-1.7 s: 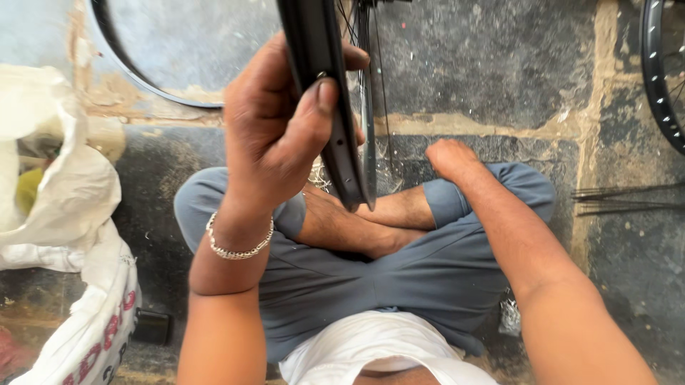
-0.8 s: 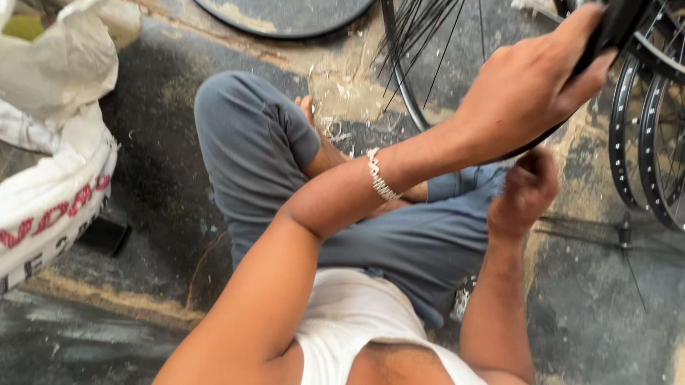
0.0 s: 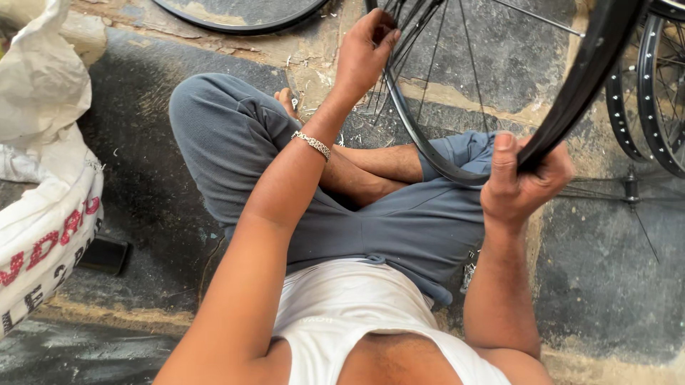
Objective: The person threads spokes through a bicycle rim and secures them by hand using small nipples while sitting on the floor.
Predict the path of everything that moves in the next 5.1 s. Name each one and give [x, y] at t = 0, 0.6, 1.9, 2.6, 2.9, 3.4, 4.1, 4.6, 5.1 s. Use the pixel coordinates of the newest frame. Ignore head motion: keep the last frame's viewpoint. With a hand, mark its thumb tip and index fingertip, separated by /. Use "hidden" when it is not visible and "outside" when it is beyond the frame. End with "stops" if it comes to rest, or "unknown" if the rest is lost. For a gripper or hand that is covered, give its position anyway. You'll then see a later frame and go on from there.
partly laced black bicycle wheel: [503, 70] [493, 76] [495, 93] [490, 88] [488, 85] [487, 81] [479, 68] [477, 59] [504, 47]
left hand: [398, 32]/[390, 25] [399, 50]/[385, 60] [422, 65]/[413, 52] [371, 12]/outside [374, 12]/outside [391, 28]/[399, 31] [415, 118]/[429, 112] [454, 115]/[482, 103] [527, 153]/[525, 122]
right hand: [506, 136]/[510, 159] [506, 136]/[511, 161] [493, 141]/[492, 163] [490, 140]/[491, 155] [488, 140]/[488, 158] [485, 142]/[486, 158] [487, 141]/[487, 156] [483, 144]/[482, 158] [480, 145]/[486, 159]

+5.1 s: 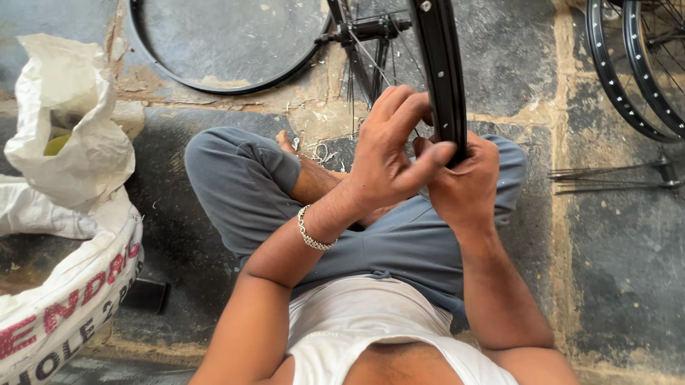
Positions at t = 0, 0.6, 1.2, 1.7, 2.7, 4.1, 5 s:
partly laced black bicycle wheel: [407, 59] [359, 47] [395, 77] [396, 80] [379, 45] [429, 20] [423, 24]
small silver spoke nipple: hidden hidden [458, 242] [450, 180] [405, 132] hidden hidden
left hand: [444, 140]/[436, 115] [416, 105]/[408, 78] [401, 145]/[397, 128] [408, 152]/[403, 131] [410, 151]/[404, 119] [390, 143]/[398, 123] [383, 152]/[394, 134]
right hand: [419, 143]/[429, 155] [462, 215]/[455, 211] [463, 244]/[453, 237] [463, 188]/[460, 174] [409, 137]/[416, 125] [429, 154]/[439, 161] [416, 167]/[423, 159]

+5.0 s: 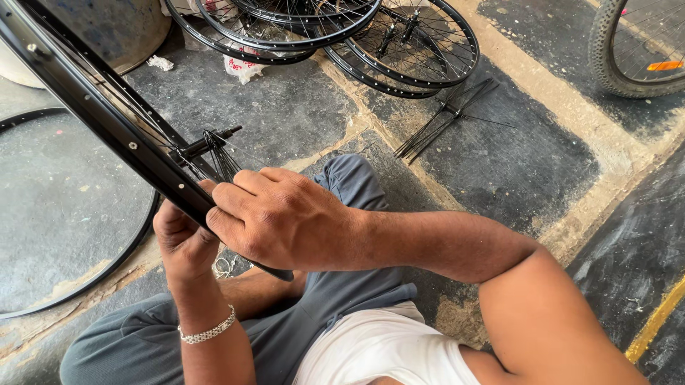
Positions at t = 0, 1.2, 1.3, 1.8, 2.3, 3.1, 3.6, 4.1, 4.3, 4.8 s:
partly laced black bicycle wheel: [161, 139] [157, 146] [158, 153] [178, 189] [181, 182] [189, 191] [206, 193] [204, 190] [199, 190] [198, 183]
small silver spoke nipple: hidden hidden hidden hidden hidden hidden [274, 208] [274, 224] [267, 224] [260, 229]
left hand: [214, 229]/[216, 213] [206, 233]/[212, 215] [204, 229]/[207, 214] [217, 222]/[223, 210] [235, 194]/[239, 185] [251, 235]/[259, 230] [241, 229]/[258, 222] [247, 217]/[262, 215] [244, 218]/[258, 213] [250, 218]/[259, 215]
right hand: [224, 222]/[225, 214] [333, 237]/[343, 233] [356, 278]/[351, 278] [333, 283]/[322, 283] [267, 242]/[264, 240] [260, 210]/[258, 207] [269, 210]/[263, 202] [276, 226]/[280, 218] [269, 228]/[274, 219] [262, 236]/[269, 221]

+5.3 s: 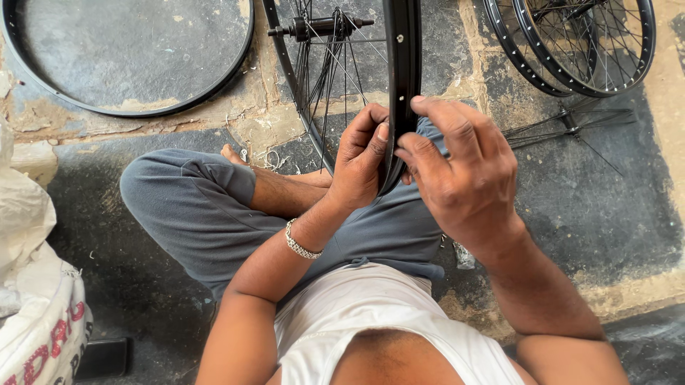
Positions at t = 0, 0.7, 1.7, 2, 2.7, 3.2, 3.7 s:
partly laced black bicycle wheel: [348, 64] [346, 64] [345, 66] [338, 62] [329, 54] [321, 49] [321, 48]
left hand: [383, 127]/[395, 126] [387, 129]/[399, 128] [400, 133]/[403, 118] [397, 128]/[401, 116] [394, 135]/[390, 114] [389, 137]/[390, 115] [388, 133]/[388, 117]
right hand: [394, 148]/[407, 137] [396, 144]/[408, 141] [399, 134]/[416, 111] [395, 133]/[418, 119] [401, 121]/[415, 120] [398, 125]/[410, 121] [402, 125]/[434, 80]

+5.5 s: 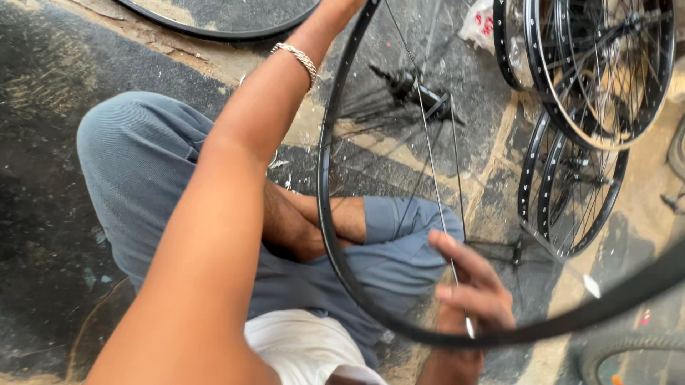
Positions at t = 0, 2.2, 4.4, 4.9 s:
partly laced black bicycle wheel: [471, 150] [476, 150] [495, 188] [548, 218]
right hand: [457, 324]/[441, 288] [500, 342]/[536, 334] [519, 346]/[551, 342] outside

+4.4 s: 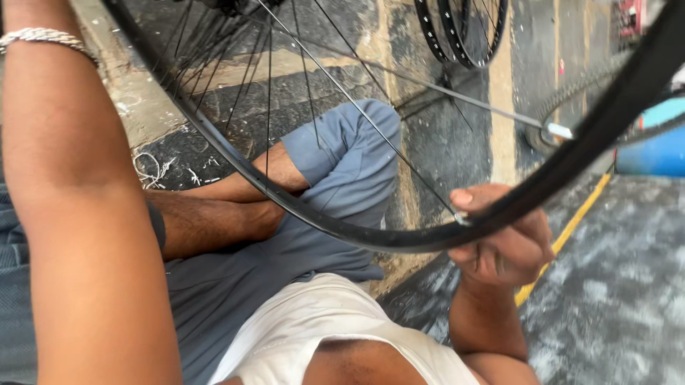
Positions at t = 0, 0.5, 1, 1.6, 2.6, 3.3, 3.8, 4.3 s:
partly laced black bicycle wheel: [364, 86] [431, 88] [356, 70] [348, 120] [358, 127] [368, 120] [394, 99] [402, 90]
right hand: [450, 238]/[479, 214] [501, 251]/[548, 221] [377, 146]/[418, 114] [392, 141]/[429, 97] [382, 182]/[361, 171] [384, 185]/[365, 185] stops

